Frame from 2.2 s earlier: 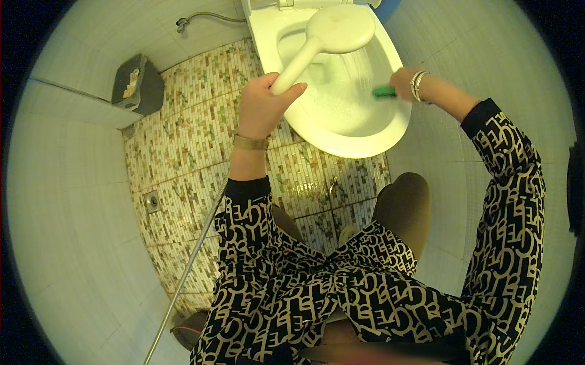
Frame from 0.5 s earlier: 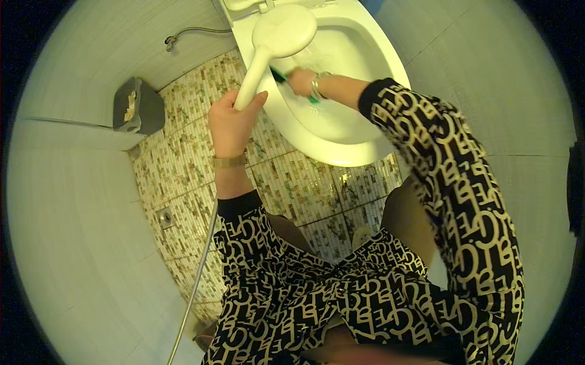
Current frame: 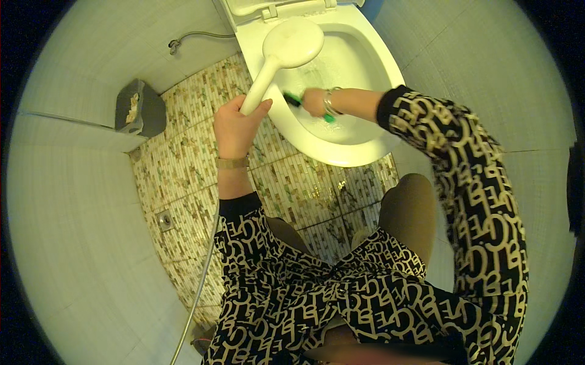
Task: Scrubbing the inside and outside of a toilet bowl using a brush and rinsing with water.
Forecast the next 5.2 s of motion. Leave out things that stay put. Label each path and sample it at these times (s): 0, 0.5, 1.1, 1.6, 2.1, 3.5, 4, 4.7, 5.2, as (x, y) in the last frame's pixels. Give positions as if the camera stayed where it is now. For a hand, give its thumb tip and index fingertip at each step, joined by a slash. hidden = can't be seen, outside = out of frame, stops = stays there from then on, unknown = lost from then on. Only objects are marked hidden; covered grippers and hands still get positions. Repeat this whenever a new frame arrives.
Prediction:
white handheld shower head: (279, 56) (307, 46) (295, 44) (280, 37) (282, 35) (277, 33) (272, 37) (270, 37) (281, 33)
green scrub brush: (303, 103) (382, 120) (365, 68) (374, 50) (371, 70) (317, 81) (317, 72) (308, 89) (335, 83)
left hand: (269, 102)/(258, 107) (292, 95)/(282, 99) (288, 93)/(277, 102) (280, 86)/(272, 96) (280, 85)/(272, 95) (279, 81)/(274, 88) (275, 85)/(269, 91) (275, 86)/(268, 92) (282, 81)/(274, 88)
right hand: (315, 111)/(319, 110) (398, 111)/(396, 108) (375, 65)/(379, 64) (387, 49)/(381, 46) (384, 82)/(383, 81) (332, 92)/(329, 90) (317, 74)/(321, 79) (317, 99)/(328, 99) (349, 90)/(351, 89)

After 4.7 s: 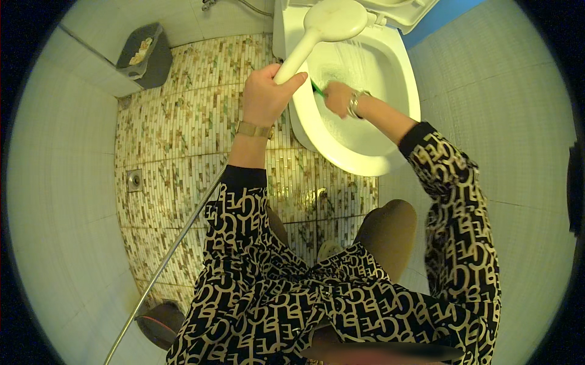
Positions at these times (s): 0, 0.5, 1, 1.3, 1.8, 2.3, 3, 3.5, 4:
white handheld shower head: (319, 31) (331, 31) (333, 33) (321, 36) (326, 36) (329, 37) (327, 38) (321, 38) (323, 35)
green scrub brush: (323, 93) (346, 96) (352, 91) (357, 106) (360, 94) (367, 119) (341, 107) (326, 113) (324, 68)
right hand: (329, 105)/(338, 108) (358, 106)/(359, 106) (365, 98)/(364, 97) (367, 110)/(372, 110) (366, 92)/(370, 95) (376, 117)/(382, 121) (357, 113)/(364, 114) (338, 119)/(341, 121) (325, 81)/(323, 80)

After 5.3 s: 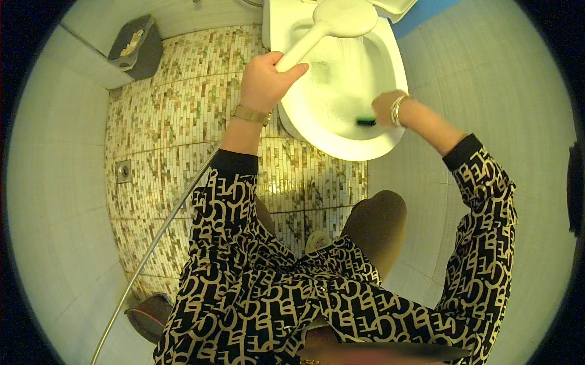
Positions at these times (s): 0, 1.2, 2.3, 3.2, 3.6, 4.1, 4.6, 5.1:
white handheld shower head: (327, 26) (334, 36) (309, 10) (262, 13) (275, 7) (280, 8) (291, 4) (280, 6)
green scrub brush: (373, 121) (368, 83) (383, 71) (359, 52) (307, 52) (337, 37) (316, 43) (339, 20)
left hand: (305, 68)/(292, 72) (310, 73)/(295, 78) (307, 59)/(299, 66) (283, 44)/(278, 54) (268, 50)/(257, 62) (273, 50)/(264, 61) stops
right hand: (383, 118)/(388, 113) (376, 93)/(381, 93) (391, 76)/(393, 73) (376, 49)/(377, 51) (309, 48)/(305, 52) (344, 33)/(344, 33) (306, 41)/(308, 46) (350, 38)/(345, 26)

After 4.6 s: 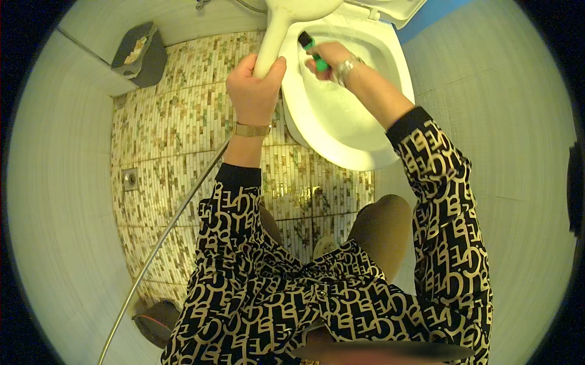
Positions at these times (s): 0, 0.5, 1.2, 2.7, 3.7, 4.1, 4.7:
white handheld shower head: (285, 15) (274, 18) (293, 21) (246, 14) (280, 19) (303, 22) (325, 30)
green scrub brush: (314, 52) (336, 28) (335, 34) (281, 24) (369, 40) (398, 77) (398, 81)
left hand: (272, 63)/(262, 75) (273, 64)/(265, 73) (284, 67)/(275, 74) (249, 61)/(243, 76) (278, 65)/(270, 73) (295, 68)/(286, 76) (311, 77)/(301, 85)
right hand: (304, 51)/(305, 56) (348, 45)/(342, 33) (343, 47)/(337, 35) (293, 33)/(281, 20) (378, 58)/(376, 41) (412, 95)/(407, 74) (410, 101)/(405, 81)

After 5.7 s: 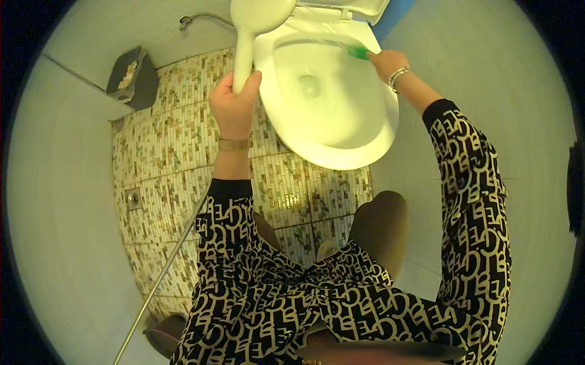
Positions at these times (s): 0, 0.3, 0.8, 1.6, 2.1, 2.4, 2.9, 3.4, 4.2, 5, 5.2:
white handheld shower head: (250, 27) (240, 30) (254, 31) (260, 35) (281, 41) (298, 50) (328, 62) (333, 67) (320, 65) (302, 62) (305, 66)
green scrub brush: (367, 55) (326, 42) (358, 53) (279, 56) (295, 108) (316, 136) (371, 91) (372, 128) (306, 117) (292, 88) (337, 142)
left hand: (259, 74)/(256, 79) (245, 73)/(242, 82) (255, 77)/(251, 86) (255, 79)/(249, 86) (266, 84)/(260, 87) (275, 92)/(268, 90) (297, 98)/(288, 100) (300, 100)/(289, 102) (286, 96)/(276, 94) (276, 91)/(264, 86) (281, 95)/(269, 90)
right hand: (380, 61)/(372, 56) (340, 45)/(333, 40) (371, 59)/(361, 51) (281, 49)/(273, 54) (290, 105)/(294, 112) (316, 134)/(314, 140) (388, 101)/(390, 101) (382, 128)/(386, 128) (308, 120)/(316, 123) (290, 93)/(297, 99) (339, 140)/(348, 145)

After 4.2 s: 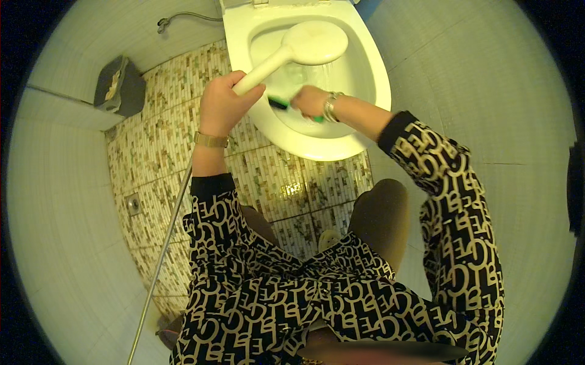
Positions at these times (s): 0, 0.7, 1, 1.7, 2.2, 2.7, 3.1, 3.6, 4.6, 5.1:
white handheld shower head: (293, 51) (275, 51) (279, 54) (299, 55) (298, 39) (288, 34) (289, 29) (318, 33) (277, 46) (270, 104)
green scrub brush: (291, 107) (274, 79) (325, 129) (341, 71) (348, 70) (361, 97) (381, 81) (387, 83) (363, 61) (361, 76)
left hand: (262, 88)/(252, 87) (251, 84)/(239, 80) (257, 87)/(245, 84) (273, 90)/(262, 89) (276, 80)/(264, 79) (270, 80)/(259, 77) (274, 76)/(262, 73) (298, 80)/(286, 79) (264, 86)/(252, 86) (266, 135)/(256, 134)
right hand: (293, 109)/(302, 112) (273, 84)/(281, 89) (327, 127)/(337, 131) (361, 84)/(362, 80) (362, 75)/(364, 72) (374, 100)/(372, 103) (403, 95)/(387, 80) (396, 104)/(395, 86) (365, 87)/(372, 62) (362, 100)/(372, 74)

